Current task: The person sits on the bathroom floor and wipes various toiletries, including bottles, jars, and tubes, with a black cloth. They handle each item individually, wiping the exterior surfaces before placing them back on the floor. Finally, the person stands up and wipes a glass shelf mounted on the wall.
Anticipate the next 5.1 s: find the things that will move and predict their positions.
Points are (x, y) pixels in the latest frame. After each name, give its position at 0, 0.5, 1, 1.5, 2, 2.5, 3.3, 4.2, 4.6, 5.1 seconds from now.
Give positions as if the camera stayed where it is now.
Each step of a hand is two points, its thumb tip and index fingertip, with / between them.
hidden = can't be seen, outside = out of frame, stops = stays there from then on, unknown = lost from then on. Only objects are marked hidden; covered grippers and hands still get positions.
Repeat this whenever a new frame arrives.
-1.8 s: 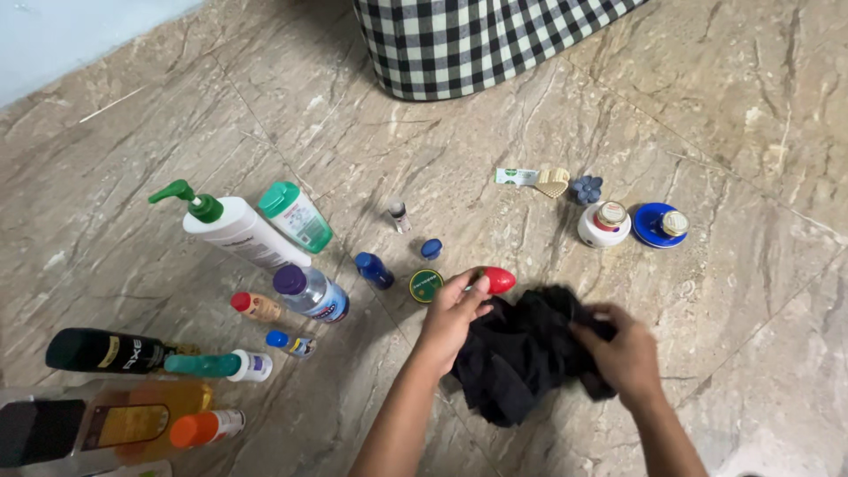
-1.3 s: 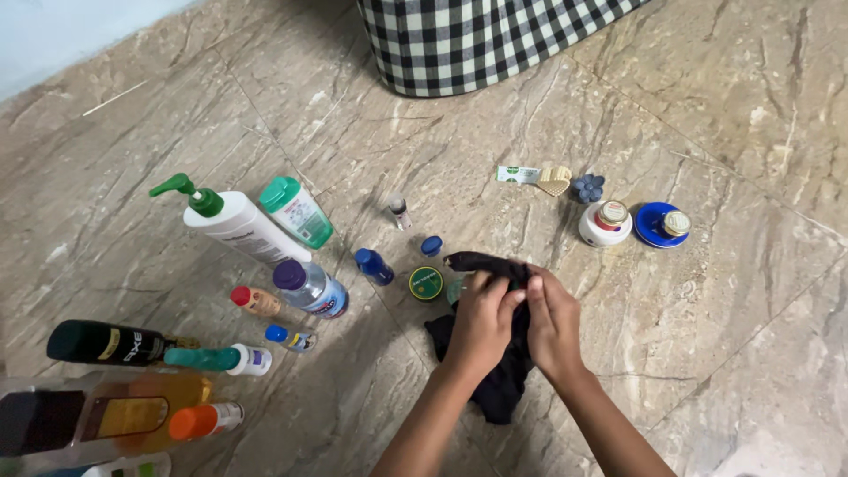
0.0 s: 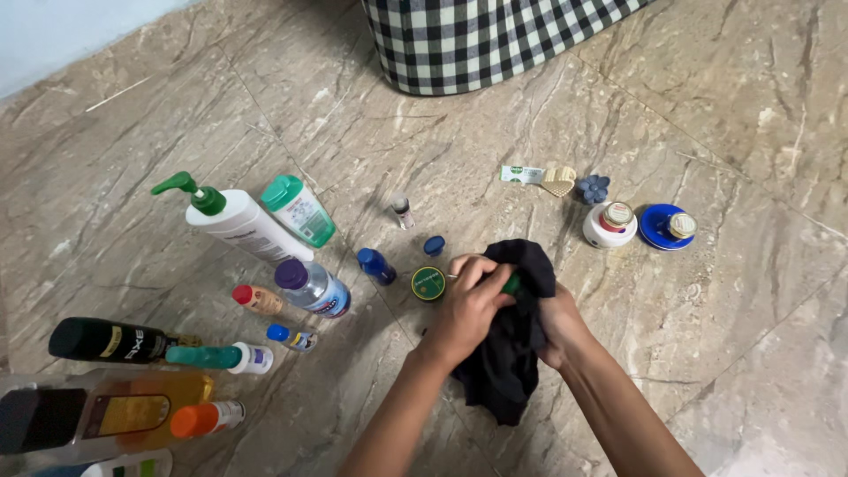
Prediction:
black cloth: (506, 334) (508, 343) (505, 345) (511, 343) (513, 340) (488, 345) (491, 348) (497, 357) stops
red strawberry-shaped lip balm: (509, 282) (501, 284) (497, 278) (492, 272) (488, 266) hidden hidden hidden (474, 299) (482, 290)
left hand: (508, 298)/(510, 266) (511, 297)/(501, 269) (495, 298)/(486, 279) (473, 308)/(483, 298) (496, 284)/(489, 272) (485, 286)/(500, 286) (476, 286)/(481, 281) (478, 300)/(450, 238) (486, 300)/(432, 247) (467, 261)/(472, 249)
right hand: (528, 274)/(513, 276) (526, 277)/(509, 278) (514, 281)/(503, 265) (509, 294)/(506, 280) (534, 294)/(527, 275) (497, 299)/(503, 278) (490, 294)/(489, 270) (482, 301)/(489, 288) (507, 289)/(511, 275) (490, 306)/(481, 304)

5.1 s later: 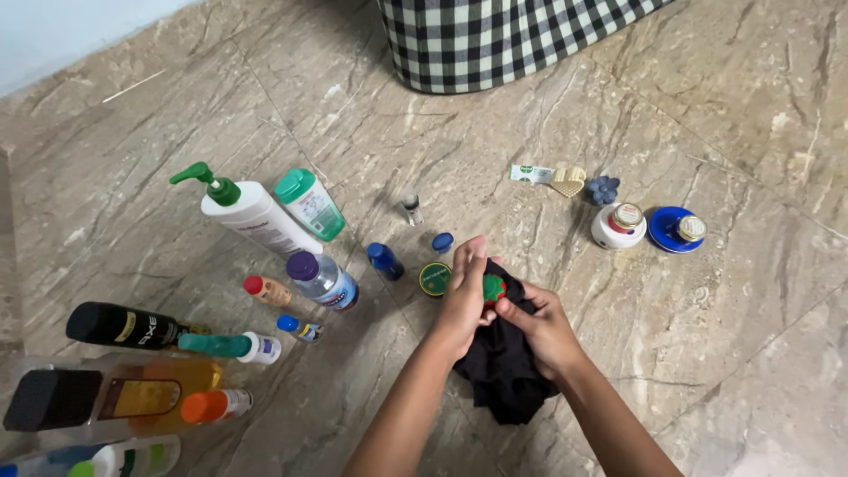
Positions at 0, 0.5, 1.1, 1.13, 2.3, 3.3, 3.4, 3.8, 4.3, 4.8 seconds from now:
black cloth: (507, 355) (509, 355) (518, 359) (519, 359) (502, 360) (495, 348) (494, 347) (494, 344) (505, 350) (538, 355)
red strawberry-shaped lip balm: (492, 289) (499, 277) (490, 305) (491, 306) (492, 289) (476, 273) (474, 272) (469, 267) (483, 271) (482, 287)
left hand: (478, 258)/(484, 247) (511, 287)/(515, 263) (505, 329)/(490, 264) (504, 332)/(491, 265) (508, 310)/(496, 268) (473, 266)/(476, 290) (475, 266)/(477, 290) (462, 258)/(470, 255) (500, 274)/(487, 252) (484, 274)/(471, 266)
right hand: (498, 305)/(490, 303) (514, 286)/(497, 294) (506, 293)/(508, 293) (508, 290)/(509, 293) (506, 272)/(476, 289) (471, 314)/(480, 276) (478, 314)/(485, 274) (498, 307)/(495, 284) (511, 285)/(507, 296) (487, 316)/(488, 266)

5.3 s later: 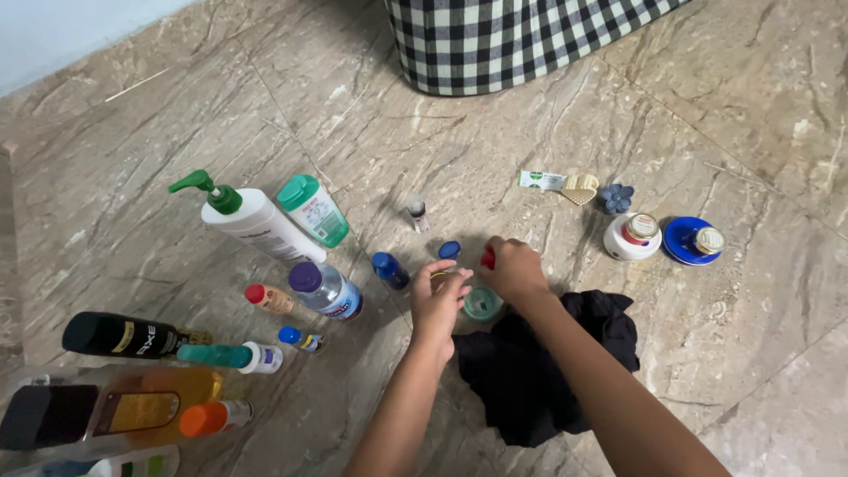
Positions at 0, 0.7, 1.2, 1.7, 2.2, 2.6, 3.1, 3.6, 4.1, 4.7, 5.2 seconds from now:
black cloth: (543, 371) (543, 371) (543, 371) (579, 341) (556, 334) (568, 345) (565, 350) (563, 355) (560, 361) (559, 361) (562, 346)
red strawberry-shaped lip balm: (489, 257) (515, 246) stops
cream heart-shaped hair clip: (579, 188) (595, 203) (534, 254) (551, 276) (552, 268) (570, 296) (573, 279) (558, 279) (557, 309) (562, 310) (550, 309)
left hand: (464, 273)/(454, 263) (513, 262)/(506, 252) (526, 274)/(528, 234) (525, 268)/(543, 261) (529, 250)/(539, 248) (537, 261)/(550, 264) (584, 270)/(572, 270) (584, 282)/(566, 262) (557, 326)/(561, 250) (562, 299)/(565, 286) (553, 295)/(550, 286)
right hand: (480, 268)/(492, 249) (600, 213)/(613, 213) (557, 266)/(543, 265) (606, 322)/(616, 286) (559, 343)/(555, 308) (573, 303)/(559, 299) (577, 306)/(579, 285) (563, 312)/(573, 300) (564, 304)/(554, 305) (575, 293)/(568, 292) (602, 287)/(608, 281)

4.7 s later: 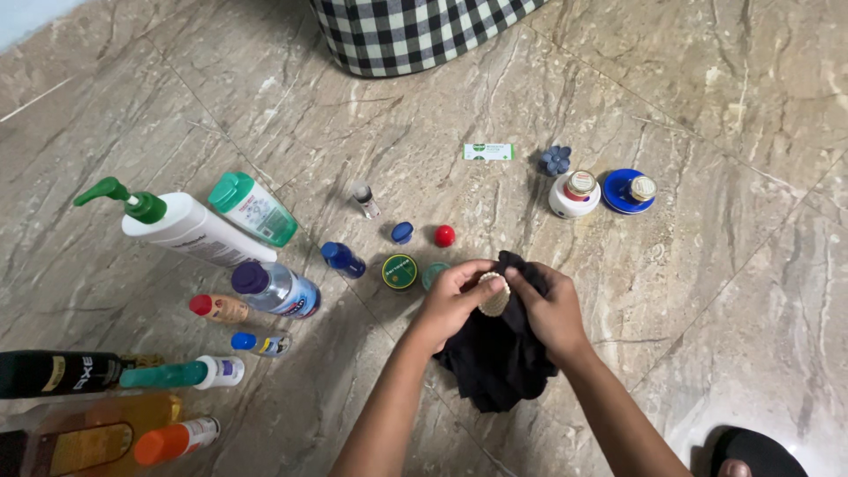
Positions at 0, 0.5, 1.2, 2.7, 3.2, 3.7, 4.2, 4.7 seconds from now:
black cloth: (500, 344) (501, 329) (488, 332) (507, 348) (507, 348) (512, 314) (477, 309) (473, 316)
cream heart-shaped hair clip: (493, 294) (487, 294) (488, 257) (405, 224) stops
blue flower-shaped hair clip: (555, 159) (555, 159) (555, 159) (495, 203) (467, 248) (470, 264) hidden hidden
left hand: (500, 281)/(503, 267) (493, 278)/(491, 269) (483, 250)/(482, 239) (453, 254)/(447, 239) (440, 238)/(460, 226) (454, 247)/(468, 251) (447, 250)/(463, 262) (439, 256)/(452, 268)
right hand: (512, 273)/(506, 272) (535, 263)/(540, 256) (497, 280)/(500, 280) (504, 217)/(508, 196) (470, 269)/(496, 224) (520, 278)/(536, 256) (484, 248)/(482, 231) (462, 258)/(464, 246)

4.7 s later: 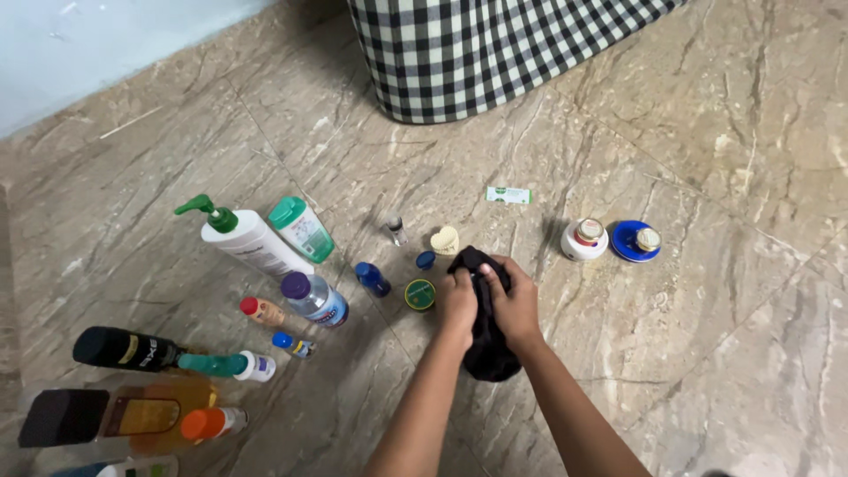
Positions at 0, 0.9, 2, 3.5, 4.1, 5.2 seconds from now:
black cloth: (486, 318) (480, 310) (522, 340) (495, 313) (515, 314) (542, 356)
white and green sachet: (509, 195) (509, 195) (509, 196) hidden (474, 280) (434, 244)
small gold-lidded jar with red label: (588, 232) (588, 232) (588, 232) (588, 232) (588, 232) (509, 276)
left hand: (463, 267)/(473, 280) (459, 249)/(469, 239) (434, 280)/(419, 259) (490, 269)/(483, 256) (460, 271)/(452, 263) (488, 254)/(514, 278)
right hand: (481, 268)/(484, 260) (485, 272)/(474, 262) (512, 216)/(511, 194) (513, 283)/(518, 257) (541, 283)/(524, 271) (541, 299)/(569, 257)

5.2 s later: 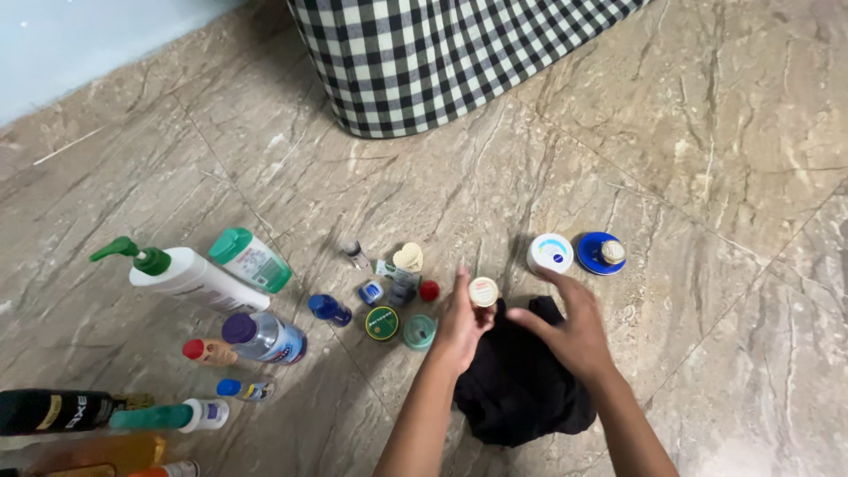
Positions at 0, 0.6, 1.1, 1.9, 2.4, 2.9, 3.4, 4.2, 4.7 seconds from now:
black cloth: (522, 378) (497, 355) (491, 359) (523, 364) (523, 364) (523, 364) (523, 364) (523, 364) (506, 353)
small gold-lidded jar with red label: (482, 294) (484, 300) (485, 304) (466, 312) (479, 320) (497, 318) (455, 263) (448, 260) (448, 260)
small gold-lidded balm jar: (611, 252) (611, 252) (611, 252) (611, 252) (611, 252) (611, 252) (611, 252) (492, 311) hidden
left hand: (460, 272)/(489, 294) (501, 323)/(498, 312) (468, 290)/(486, 298) (446, 289)/(469, 314) (467, 300)/(484, 314) (483, 355)/(476, 329) (495, 367)/(479, 335) (477, 292)/(502, 305) (481, 303)/(486, 308)
right hand: (517, 316)/(543, 270) (514, 305)/(509, 301) (493, 325)/(500, 301) (484, 339)/(483, 292) (482, 338)/(484, 308) (498, 331)/(510, 320) (451, 279)/(465, 254) (497, 336)/(514, 275) (525, 323)/(527, 308)

